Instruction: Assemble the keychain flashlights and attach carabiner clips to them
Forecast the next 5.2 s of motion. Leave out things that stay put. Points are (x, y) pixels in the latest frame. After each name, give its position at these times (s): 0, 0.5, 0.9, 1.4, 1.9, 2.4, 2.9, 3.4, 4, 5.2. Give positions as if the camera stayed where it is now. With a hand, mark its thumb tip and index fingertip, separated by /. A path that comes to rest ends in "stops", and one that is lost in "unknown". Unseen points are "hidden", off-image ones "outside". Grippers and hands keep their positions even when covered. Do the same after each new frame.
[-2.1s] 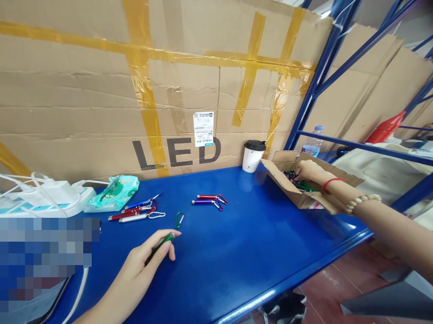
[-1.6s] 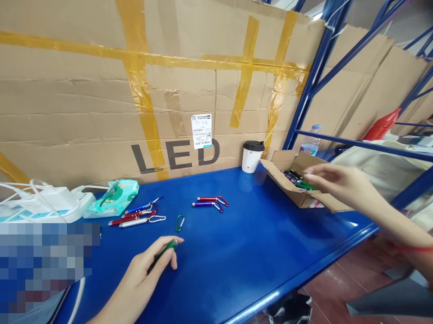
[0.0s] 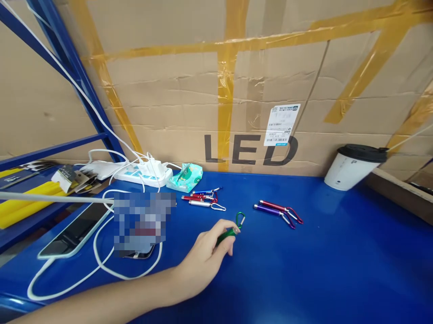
green flashlight body: (227, 235) (217, 222) (225, 230) (223, 235) (224, 233) (221, 232) (223, 238) (224, 236) stops
silver flashlight end cap: hidden (238, 211) (234, 228) (233, 232) (235, 229) (234, 228) (232, 235) (234, 232) (233, 229) (234, 233)
left hand: (232, 235)/(239, 233) (224, 222)/(230, 225) (227, 230)/(234, 238) (229, 235)/(235, 243) (227, 235)/(236, 230) (226, 232)/(228, 236) (225, 238)/(222, 247) (225, 238)/(235, 234) stops

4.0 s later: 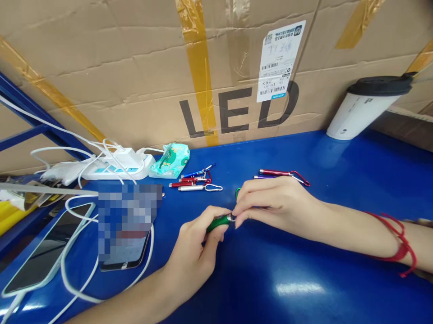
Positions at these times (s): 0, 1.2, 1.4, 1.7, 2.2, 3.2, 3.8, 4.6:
green flashlight body: (219, 222) (221, 224) (229, 234) (228, 225) (225, 229) (232, 234) (226, 223) (228, 234)
silver flashlight end cap: (232, 217) (235, 219) (237, 231) (237, 229) (236, 224) (237, 232) (235, 220) (236, 232)
left hand: (222, 223)/(231, 221) (224, 224)/(235, 223) (226, 234)/(232, 244) (218, 227)/(234, 228) (224, 228)/(230, 235) (226, 233)/(231, 242) (227, 225)/(232, 232) (230, 236)/(236, 249)
right hand: (239, 217)/(234, 217) (240, 220)/(246, 220) (238, 227)/(247, 239) (228, 210)/(245, 247) (241, 227)/(247, 222) (247, 230)/(244, 243) (238, 221)/(245, 216) (241, 234)/(258, 241)

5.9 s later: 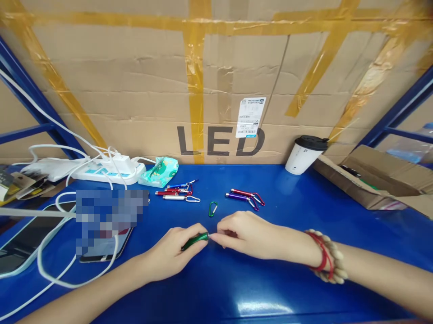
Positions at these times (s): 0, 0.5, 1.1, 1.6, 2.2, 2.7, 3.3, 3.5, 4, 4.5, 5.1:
green flashlight body: (197, 239) (223, 223) (219, 216) (227, 224) (232, 221) (221, 210) (223, 215) (227, 218) (215, 211) (221, 217) (214, 208)
silver flashlight end cap: (210, 236) (237, 222) (226, 209) (237, 221) (240, 220) (240, 210) stops
small silver button battery: hidden hidden hidden hidden hidden (285, 269) (281, 275) (268, 250) (227, 196) hidden hidden
left hand: (206, 239)/(206, 245) (234, 222)/(228, 233) (228, 212)/(227, 218) (232, 224)/(233, 229) (230, 224)/(236, 231) (223, 211)/(225, 218) (227, 215)/(232, 219) (231, 217)/(235, 223) (219, 211)/(221, 220) (223, 216)/(223, 227) (219, 208)/(222, 214)
right hand: (213, 237)/(231, 243) (241, 225)/(238, 224) (230, 207)/(220, 206) (236, 220)/(233, 220) (238, 223)/(240, 224) (231, 211)/(227, 206) (279, 282)/(283, 286) (264, 256)/(265, 255) (225, 202)/(226, 198) (222, 212)/(222, 211) (240, 216)/(234, 207)

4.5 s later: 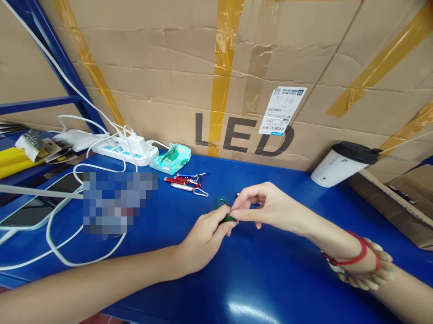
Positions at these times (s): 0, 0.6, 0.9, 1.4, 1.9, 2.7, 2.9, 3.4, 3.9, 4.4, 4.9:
green flashlight body: (228, 219) (222, 207) (224, 206) (227, 213) (229, 219) (239, 237) (234, 221) (225, 208) (233, 222) (229, 216) (225, 211)
silver flashlight end cap: (250, 214) (250, 214) (246, 212) (239, 206) (240, 213) (246, 231) (243, 221) (237, 203) (239, 221) (237, 215) (235, 208)
left hand: (231, 218)/(229, 230) (228, 208)/(230, 216) (229, 207)/(230, 217) (232, 214)/(234, 222) (234, 221)/(236, 227) (239, 239)/(239, 236) (234, 222)/(239, 218) (227, 210)/(234, 205) (228, 221)/(236, 217) (225, 218)/(236, 217) (227, 212)/(235, 208)
right hand: (232, 215)/(230, 212) (250, 221)/(245, 210) (249, 217)/(248, 219) (243, 206)/(234, 197) (246, 217)/(243, 216) (246, 237)/(251, 238) (245, 223)/(250, 228) (240, 208)/(242, 208) (242, 219)/(245, 229) (234, 217)/(246, 236) (241, 212)/(236, 202)

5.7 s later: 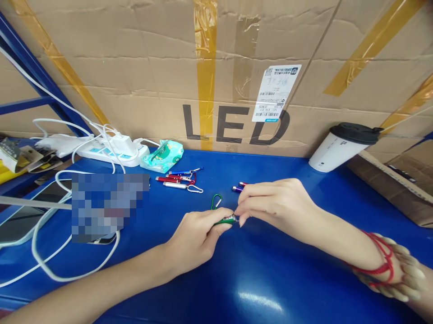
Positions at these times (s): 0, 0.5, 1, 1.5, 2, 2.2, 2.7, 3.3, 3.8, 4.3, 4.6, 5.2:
green flashlight body: (226, 221) (224, 223) (224, 222) (225, 220) (226, 220) (227, 220) (224, 216) (222, 211) (228, 214) (228, 216) (209, 214) (176, 208)
silver flashlight end cap: (236, 218) (235, 220) (234, 219) (234, 215) (235, 215) (234, 215) (232, 213) (232, 208) (234, 211) (229, 216) (208, 216) (186, 205)
left hand: (228, 221)/(236, 223) (229, 224)/(234, 229) (228, 223)/(234, 227) (228, 221)/(233, 223) (228, 223)/(234, 219) (228, 223)/(234, 219) (226, 218)/(237, 209) (223, 213)/(234, 206) (225, 216)/(235, 212) (223, 221)/(232, 211) (199, 221)/(211, 214) (170, 213)/(185, 207)
right hand: (241, 208)/(239, 214) (237, 212)/(237, 218) (233, 213)/(235, 219) (230, 216)/(232, 217) (232, 217)/(234, 216) (233, 216)/(234, 216) (230, 215)/(235, 216) (241, 208)/(232, 203) (243, 206)/(237, 209) (232, 218)/(234, 217) (207, 219)/(215, 213) (178, 209)/(195, 203)

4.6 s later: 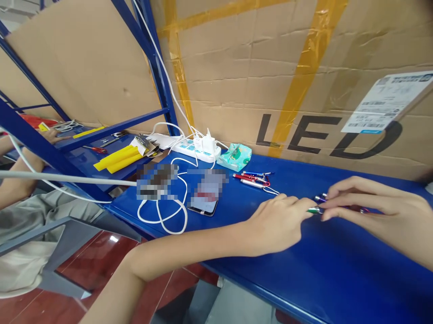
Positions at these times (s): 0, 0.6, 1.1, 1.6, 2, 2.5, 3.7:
green flashlight body: (313, 211) (272, 199) (260, 198) (261, 206) (262, 198) (260, 202) (255, 205)
silver flashlight end cap: (321, 211) (279, 199) (270, 198) (269, 199) (269, 200) (268, 200) (262, 202)
left hand: (305, 214)/(312, 212) (268, 202)/(279, 200) (257, 202)/(262, 205) (251, 209)/(257, 209) (258, 199)/(266, 199) (259, 200)/(269, 204) (257, 205)/(265, 205)
right hand: (328, 212)/(323, 210) (278, 200)/(285, 200) (264, 199)/(277, 200) (252, 197)/(262, 211) (261, 196)/(271, 203) (269, 204)/(271, 202) (262, 206)/(266, 213)

